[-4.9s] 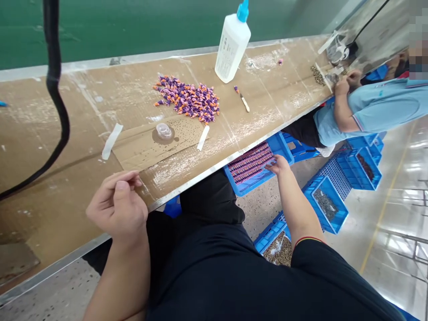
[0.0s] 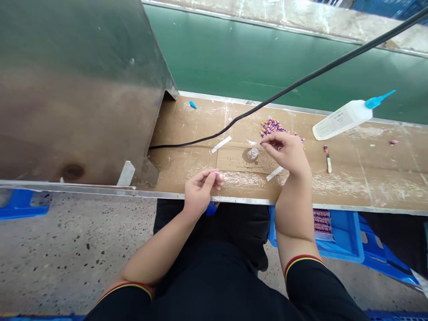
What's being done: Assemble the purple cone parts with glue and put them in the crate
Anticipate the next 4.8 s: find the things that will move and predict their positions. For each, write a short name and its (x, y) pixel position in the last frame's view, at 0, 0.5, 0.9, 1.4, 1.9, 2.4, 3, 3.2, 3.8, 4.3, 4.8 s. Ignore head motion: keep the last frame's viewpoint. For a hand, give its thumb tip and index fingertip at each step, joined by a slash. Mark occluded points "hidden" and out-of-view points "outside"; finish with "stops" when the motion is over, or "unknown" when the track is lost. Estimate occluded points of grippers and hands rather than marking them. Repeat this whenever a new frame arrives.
purple and orange cone part: (261, 144) (248, 144) (237, 166) (231, 167) (228, 167) (228, 168) (231, 167) (231, 166) (242, 178) (289, 190) hidden
small pink part: (217, 174) (223, 162) (230, 165) (226, 166) (225, 166) (227, 166) (230, 165) (231, 164) (263, 178) (287, 188) hidden
left hand: (216, 173)/(219, 173) (224, 159)/(224, 164) (231, 165)/(231, 165) (226, 165)/(226, 165) (225, 166)/(226, 166) (228, 169)/(228, 167) (229, 171)/(232, 165) (228, 170)/(232, 164) (228, 180)/(234, 178) (224, 174)/(229, 174) (230, 177)/(231, 173)
right hand: (263, 145)/(260, 145) (251, 146)/(248, 146) (239, 169)/(236, 166) (232, 169)/(229, 167) (230, 169)/(227, 167) (230, 170)/(227, 170) (233, 169)/(231, 169) (233, 168)/(231, 167) (250, 180)/(242, 178) (287, 192)/(287, 188) (315, 230)/(315, 229)

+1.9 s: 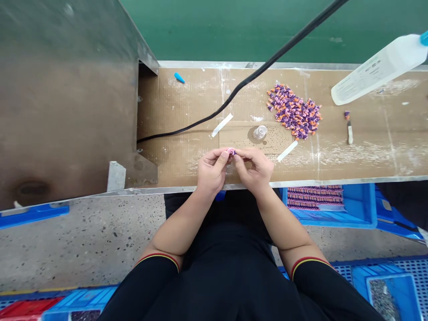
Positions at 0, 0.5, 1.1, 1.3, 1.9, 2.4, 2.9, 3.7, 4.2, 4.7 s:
purple and orange cone part: (233, 152) (233, 153) (237, 152) (237, 151) (249, 161) (304, 169) hidden hidden hidden hidden
small pink part: (230, 152) (232, 151) (236, 149) (236, 148) (275, 160) (302, 168) hidden hidden hidden hidden
left hand: (230, 152)/(230, 151) (233, 155)/(234, 152) (235, 157)/(238, 149) (234, 157)/(238, 149) (235, 167)/(242, 165) (230, 161)/(235, 161) (237, 164)/(238, 159) stops
right hand: (236, 154)/(231, 152) (236, 156)/(232, 155) (239, 154)/(237, 154) (239, 153)/(237, 152) (259, 163)/(250, 162) (303, 172)/(301, 168) (326, 203)/(325, 202) (320, 205)/(325, 206) (318, 206)/(323, 206) unknown

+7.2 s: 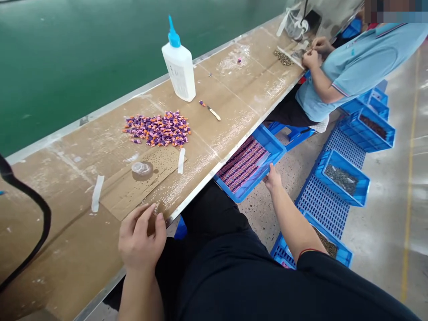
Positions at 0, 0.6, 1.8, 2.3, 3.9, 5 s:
blue plastic crate with rows of parts: hidden (253, 162) (243, 167) (231, 175) stops
left hand: (158, 211)/(154, 200) (160, 213)/(158, 208) stops

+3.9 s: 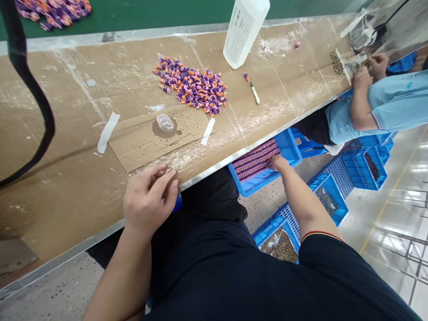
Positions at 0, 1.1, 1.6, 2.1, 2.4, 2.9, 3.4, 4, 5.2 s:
bunch of purple and orange cone parts: (53, 11) (53, 11) (53, 11) (53, 11) (53, 11) (119, 4) (180, 76) (188, 81) (188, 81)
left hand: (174, 181)/(177, 173) (174, 181)/(177, 173) (173, 181)/(177, 173) (173, 181)/(174, 174) (166, 182)/(169, 176) (151, 184)/(157, 176) (154, 185)/(159, 178) (148, 180)/(157, 173) (147, 181)/(154, 174)

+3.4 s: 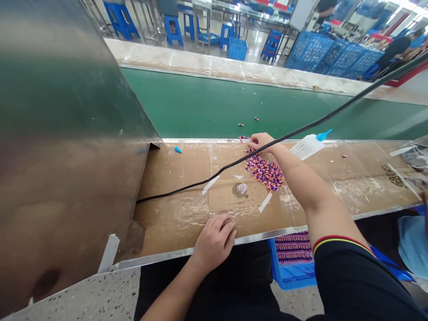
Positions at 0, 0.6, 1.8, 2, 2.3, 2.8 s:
right hand: (250, 145)/(251, 146) (251, 122)/(256, 119) (237, 124)/(231, 124) (251, 129)/(249, 125) (267, 128)/(270, 132) (237, 136)/(240, 139)

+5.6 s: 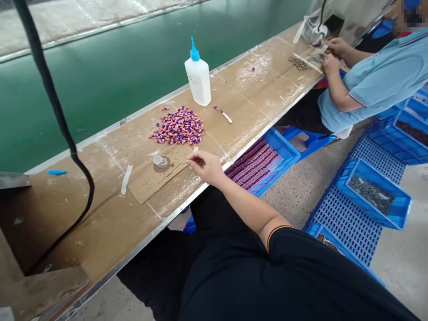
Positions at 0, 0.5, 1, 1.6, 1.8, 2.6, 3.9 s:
purple and orange cone part: (191, 160) (186, 156) (154, 162) (154, 162) (153, 157) (130, 209) (130, 212)
small pink part: hidden hidden (94, 299) (133, 208) (130, 208) stops
right hand: (181, 159)/(185, 162) (185, 156)/(185, 155) (156, 159)/(153, 161) (156, 161)/(155, 163) (156, 156)/(153, 158) (134, 209)/(130, 208) (134, 214)/(131, 215)

